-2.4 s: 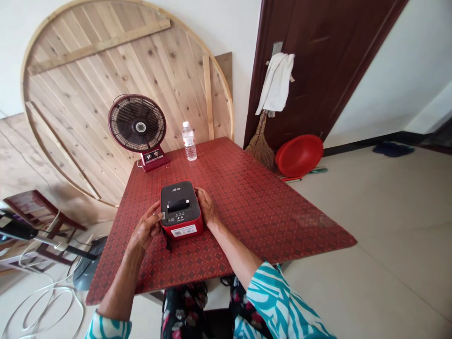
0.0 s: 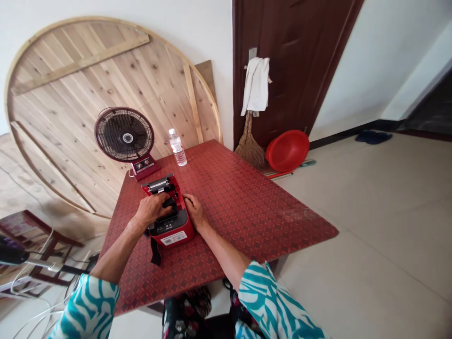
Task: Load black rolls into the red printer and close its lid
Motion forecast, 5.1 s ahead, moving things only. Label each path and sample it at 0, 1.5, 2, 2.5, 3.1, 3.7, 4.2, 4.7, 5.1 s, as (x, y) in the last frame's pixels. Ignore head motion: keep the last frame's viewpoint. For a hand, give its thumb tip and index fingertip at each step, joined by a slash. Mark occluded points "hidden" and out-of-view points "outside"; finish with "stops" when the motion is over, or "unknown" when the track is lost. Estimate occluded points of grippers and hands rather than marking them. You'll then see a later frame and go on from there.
black roll with white core: (168, 205) (140, 207) stops
black roll with white core: hidden (143, 230) (163, 204) (169, 209) stops
left hand: (169, 208)/(172, 201) (148, 233)/(147, 223) (162, 213)/(163, 199) (168, 212)/(177, 212) (154, 229)/(167, 221) (149, 231)/(158, 215) (140, 231)/(149, 213) (147, 220)/(149, 210) (151, 223)/(151, 208)
right hand: (187, 199)/(181, 197) (187, 201)/(183, 198) (187, 200)/(182, 197) (187, 200)/(181, 197) (182, 184)/(179, 179) (187, 199)/(179, 204) (188, 200)/(181, 202) (188, 199)/(183, 198) (188, 200)/(183, 198)

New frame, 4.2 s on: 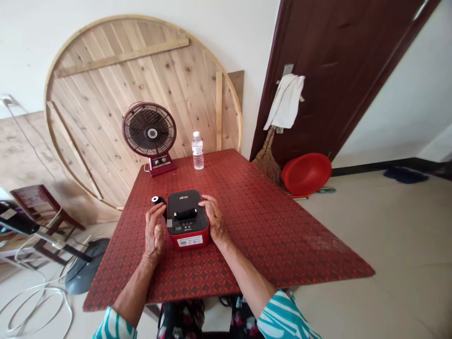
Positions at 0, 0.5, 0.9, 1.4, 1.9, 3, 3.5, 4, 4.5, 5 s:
black roll with white core: (186, 212) (186, 212) (186, 212) (186, 212) (186, 212) (186, 212) (183, 212) (183, 208) (185, 206) (146, 214)
left hand: (158, 226)/(166, 209) (164, 216)/(164, 206) (168, 220)/(166, 205) (168, 221)/(169, 206) (169, 222)/(169, 206) (181, 205)/(182, 202) (185, 213)/(190, 212) (185, 210)/(191, 209) (184, 211)/(189, 206) (149, 218)/(144, 213)
right hand: (208, 203)/(199, 204) (205, 202)/(199, 200) (205, 203)/(199, 200) (205, 204)/(199, 201) (206, 204)/(200, 202) (210, 201)/(205, 196) (207, 203)/(202, 200) stops

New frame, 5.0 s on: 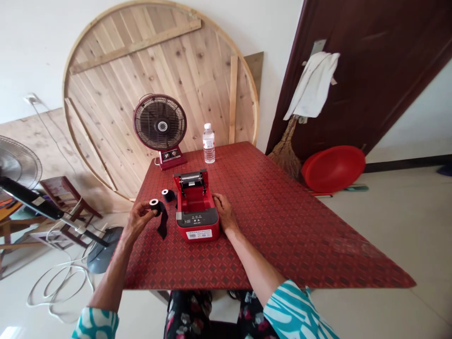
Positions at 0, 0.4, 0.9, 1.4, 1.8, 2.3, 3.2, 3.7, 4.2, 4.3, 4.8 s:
black roll with white core: (167, 195) (167, 195) (167, 195) (156, 187) (175, 196) (199, 200) (198, 208) (190, 206) stops
left hand: (158, 210)/(155, 205) (161, 214)/(157, 210) (163, 197)/(163, 193) (158, 190)/(159, 182) (175, 202)/(175, 184) (194, 204)/(200, 199) (190, 210)/(197, 213) (186, 226)/(193, 218) (175, 220)/(181, 208) (174, 218)/(181, 209) (172, 214)/(181, 210)
right hand: (215, 198)/(209, 197) (214, 199)/(210, 197) (214, 198)/(209, 197) (215, 198)/(209, 197) (215, 199)/(209, 197) (214, 198)/(208, 197) (215, 198)/(209, 196) (211, 174)/(201, 176) (217, 194)/(206, 197) stops

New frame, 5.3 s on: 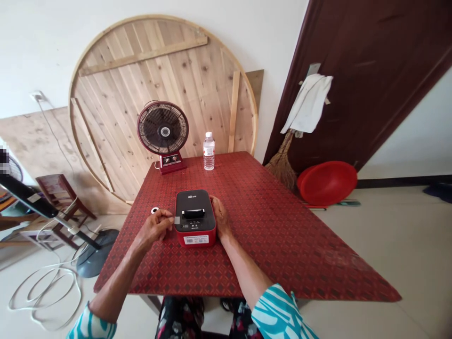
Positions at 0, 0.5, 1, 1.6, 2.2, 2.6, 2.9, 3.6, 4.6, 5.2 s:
black roll with white core: (191, 210) (191, 210) (191, 210) (191, 210) (202, 210) (200, 208) (198, 209) (161, 192) (163, 198) (163, 198)
black roll with white core: (155, 212) (155, 212) (155, 212) (155, 212) (155, 212) (155, 212) (155, 212) (155, 212) (152, 211) (193, 208)
left hand: (174, 217)/(170, 217) (177, 219)/(171, 220) (177, 221)/(172, 221) (176, 215)/(174, 215) (193, 208)/(196, 211) (194, 213)/(197, 211) (191, 211)/(196, 205) (160, 193)/(159, 186) (155, 213)/(150, 206) (194, 211)/(199, 207)

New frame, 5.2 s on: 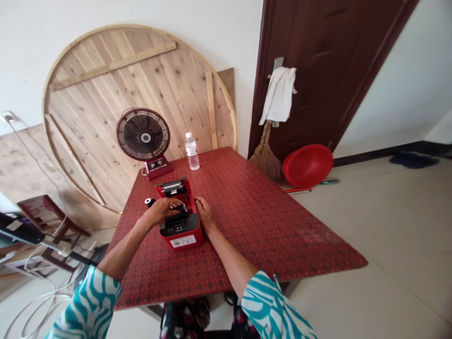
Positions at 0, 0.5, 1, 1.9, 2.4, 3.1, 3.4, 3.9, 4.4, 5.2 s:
left hand: (180, 213)/(185, 209) (179, 206)/(184, 207) (163, 227)/(181, 222) (155, 222)/(168, 217) (155, 215)/(157, 207) (163, 224)/(164, 206) (164, 225)/(165, 207) (164, 225)/(166, 207) (171, 208)/(174, 206) (180, 213)/(185, 205)
right hand: (197, 201)/(191, 199) (197, 200)/(191, 198) (196, 182)/(189, 179) (200, 202)/(191, 205) (201, 200)/(198, 195) (196, 202)/(192, 196) stops

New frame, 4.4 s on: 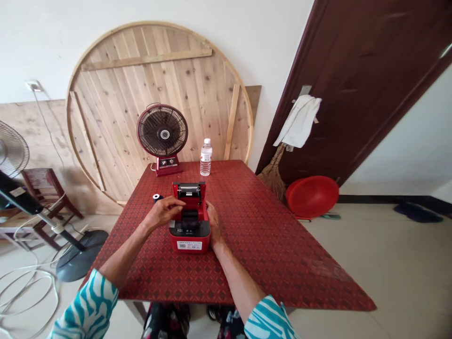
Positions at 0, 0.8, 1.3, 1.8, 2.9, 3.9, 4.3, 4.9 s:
black roll with white core: (157, 199) (157, 199) (157, 199) (157, 199) (190, 208) (191, 217) hidden hidden
black roll with white core: (189, 217) (191, 212) (138, 200) (144, 211) stops
left hand: (183, 208)/(186, 207) (188, 215)/(194, 207) (143, 202)/(137, 195) (148, 201)/(149, 192) (191, 211)/(195, 208) (185, 221)/(191, 224) (182, 225)/(186, 224) (173, 222)/(179, 218)
right hand: (209, 207)/(204, 201) (210, 207)/(203, 201) (209, 207)/(203, 201) (209, 207)/(202, 202) (209, 205)/(202, 200) (212, 195)/(206, 189) (211, 199)/(201, 199) (212, 209)/(201, 210)

